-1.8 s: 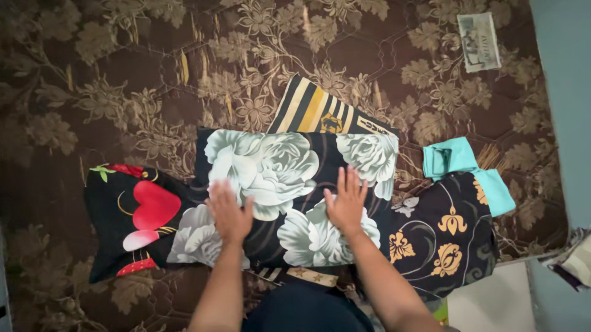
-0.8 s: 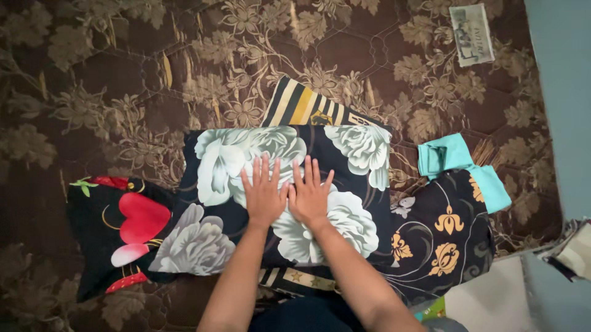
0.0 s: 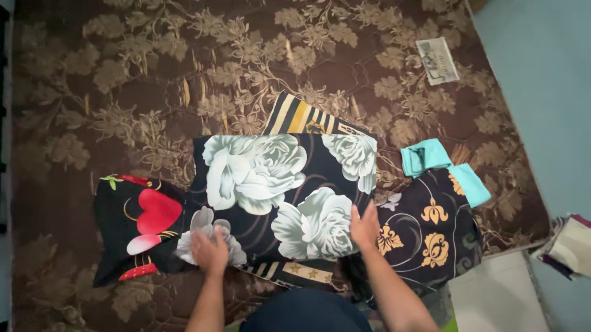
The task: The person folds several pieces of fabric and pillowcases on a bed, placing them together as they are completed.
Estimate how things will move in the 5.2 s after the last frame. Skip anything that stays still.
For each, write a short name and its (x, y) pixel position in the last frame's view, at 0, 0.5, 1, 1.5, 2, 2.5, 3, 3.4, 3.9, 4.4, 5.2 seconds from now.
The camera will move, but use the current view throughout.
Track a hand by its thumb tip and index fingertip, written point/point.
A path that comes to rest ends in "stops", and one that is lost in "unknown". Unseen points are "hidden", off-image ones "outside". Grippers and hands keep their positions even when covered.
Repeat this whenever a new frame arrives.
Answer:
black pillow with white flowers: (279, 196) (287, 194) (292, 204) (319, 222) (447, 237) (444, 251) stops
left hand: (218, 227)/(194, 226) (225, 240)/(233, 249) (269, 284)/(264, 285) (215, 253)/(235, 249) (349, 249)/(356, 254) (415, 285)/(406, 283) (421, 281)/(416, 280) (373, 285)/(371, 284) (296, 293)/(297, 291) (217, 281)/(220, 276) (184, 264)/(194, 268)
right hand: (352, 206)/(373, 198) (337, 247)/(326, 248) (322, 250)/(311, 247) (326, 270)/(325, 269) (524, 329)/(555, 296) (476, 300)/(477, 297) (432, 275)/(436, 262) (390, 279)/(386, 268) (333, 294)/(329, 289) (270, 304)/(267, 299) (254, 301)/(250, 298)

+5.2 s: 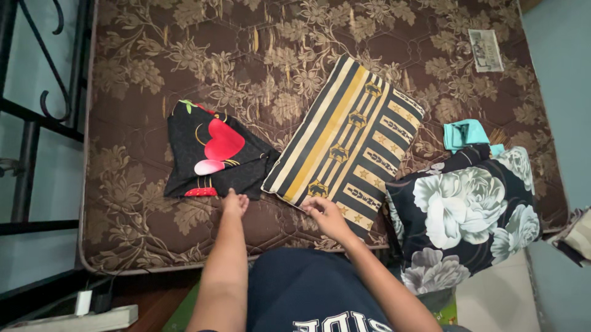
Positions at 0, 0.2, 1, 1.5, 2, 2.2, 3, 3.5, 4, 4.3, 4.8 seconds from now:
black pillowcase with red hearts: (217, 154) (217, 154) (268, 166) (344, 159) (340, 171) (286, 171) (294, 216) (293, 219) (344, 222) (356, 218) (356, 205)
left hand: (231, 183)/(239, 190) (229, 175)/(227, 184) (281, 169)/(253, 139) (264, 165)/(260, 155) (237, 171)/(233, 159) (232, 178)/(222, 179) (287, 228)/(274, 197) (265, 214)/(265, 197) (296, 214)/(285, 187) (326, 224)/(320, 200) (254, 216)/(255, 203)
right hand: (308, 208)/(304, 206) (306, 208)/(302, 206) (343, 178)/(332, 162) (462, 156)/(462, 144) (481, 147)/(481, 137) (390, 159)/(392, 147) (306, 220)/(298, 209) (303, 254)/(302, 245) (391, 213)/(385, 212) (415, 211)/(406, 208) (459, 182)/(455, 177)

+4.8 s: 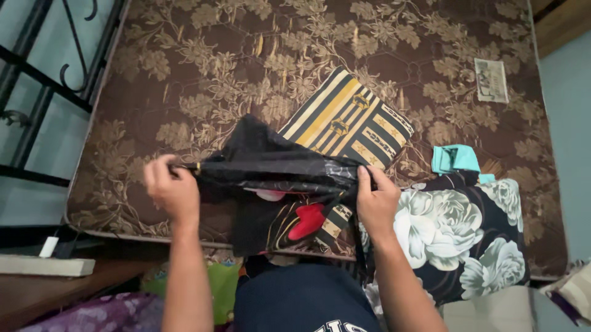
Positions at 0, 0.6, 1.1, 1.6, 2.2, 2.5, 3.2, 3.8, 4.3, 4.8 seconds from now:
black pillowcase with red hearts: (277, 183) (262, 180) (236, 196) (156, 142) (192, 140) (193, 138) (195, 137) (189, 125) (185, 138) (167, 134)
striped Juventus pillow: (349, 131) (349, 131) (349, 131) (349, 131) (323, 143) (328, 141) (322, 97) (226, 214) (228, 241) (256, 233)
left hand: (172, 171)/(173, 158) (220, 186)/(225, 179) (169, 216)/(170, 199) (41, 163)/(37, 175) (208, 193)/(201, 200) (195, 179)/(195, 174) (201, 163)/(191, 158) (159, 117)/(164, 131) (171, 128)/(184, 144) (144, 133)/(147, 131)
right hand: (362, 167)/(364, 164) (299, 212)/(306, 169) (304, 165)/(290, 151) (266, 84)/(255, 67) (272, 207)/(276, 180) (296, 198)/(298, 188) (318, 112)/(321, 108) (217, 232)/(207, 210) (168, 212)/(160, 192) (200, 182)/(203, 182)

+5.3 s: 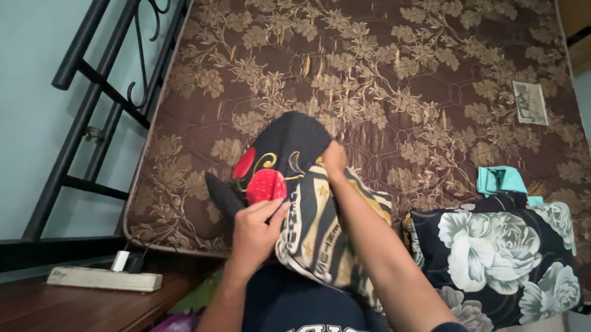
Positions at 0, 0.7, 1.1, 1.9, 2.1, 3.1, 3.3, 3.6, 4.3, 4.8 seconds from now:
black pillowcase with red hearts: (275, 161) (264, 170) (268, 175) (257, 201) (260, 200) (266, 185) (261, 181) (259, 176) (297, 183) (318, 148)
striped Juventus pillow: (328, 231) (351, 219) (357, 218) (350, 224) (351, 227) (366, 219) (358, 218) (358, 220) (374, 228) (372, 223)
left hand: (285, 206)/(282, 198) (279, 215)/(278, 206) (287, 217)/(281, 213) (286, 261)/(282, 259) (289, 262)/(285, 260) (295, 198)/(282, 193) (304, 177)/(290, 162) (305, 155)/(303, 152) (353, 196)/(350, 179) (284, 205)/(284, 201)
right hand: (329, 146)/(330, 146) (281, 248)/(297, 205) (302, 214)/(306, 209) (352, 187)/(372, 167) (356, 192)/(374, 170) (373, 194)/(371, 176) (376, 210)/(370, 188) (374, 216)/(370, 194) (395, 206)/(393, 192) (427, 202)/(424, 196)

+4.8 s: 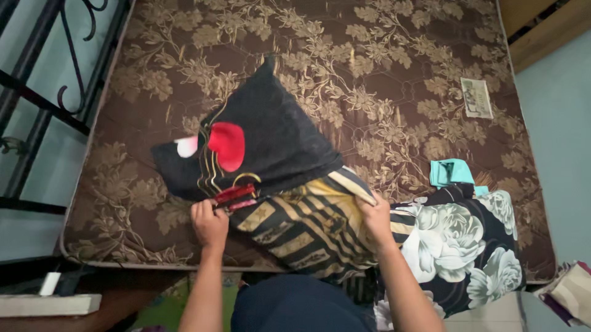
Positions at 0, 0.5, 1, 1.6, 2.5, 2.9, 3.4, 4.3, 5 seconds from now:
black pillowcase with red hearts: (249, 148) (256, 161) (252, 164) (240, 155) (209, 155) (211, 151) (207, 154) (218, 152) (227, 157)
striped Juventus pillow: (309, 221) (326, 227) (337, 216) (329, 212) (290, 206) (290, 207) (288, 199) (294, 198) (299, 198)
left hand: (215, 208)/(214, 204) (290, 235)/(285, 229) (296, 218)/(291, 213) (265, 211)/(266, 210) (225, 219)/(226, 214) (227, 212)/(215, 203) (249, 165)/(240, 151) (280, 132)/(279, 133) (227, 216)/(224, 205)
right hand: (357, 197)/(355, 191) (345, 185)/(344, 182) (267, 250)/(272, 223) (264, 216)/(266, 212) (270, 189)/(282, 176) (318, 203)/(331, 215) (309, 218)/(313, 209) (302, 223)/(305, 204) (331, 191)/(322, 190)

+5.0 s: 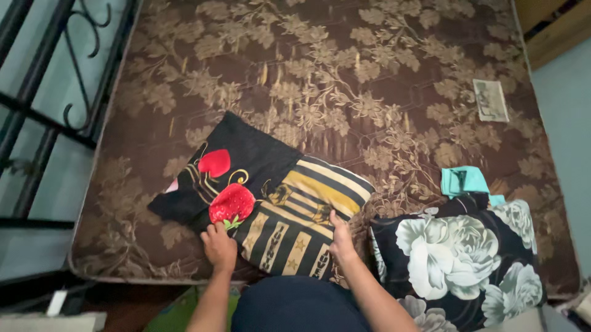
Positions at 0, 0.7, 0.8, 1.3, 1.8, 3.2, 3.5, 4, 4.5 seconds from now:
black pillowcase with red hearts: (226, 177) (229, 174) (224, 173) (218, 178) (213, 181) (198, 176) (191, 169) (249, 96) (239, 155)
striped Juventus pillow: (300, 217) (294, 234) (295, 231) (289, 219) (284, 231) (277, 227) (260, 206) (241, 195) (251, 234)
left hand: (228, 237)/(224, 226) (242, 236)/(244, 228) (235, 231)/(238, 223) (246, 254)/(227, 244) (213, 256)/(200, 241) (227, 232)/(221, 218) (217, 191)/(204, 176) (224, 189)/(233, 183) (190, 233)/(182, 233)
right hand: (333, 210)/(323, 209) (307, 251)/(296, 252) (314, 242)/(299, 244) (302, 224)/(285, 225) (293, 248)/(286, 247) (269, 251)/(274, 238) (263, 240)/(264, 225) (262, 215)/(270, 225) (285, 249)/(277, 243)

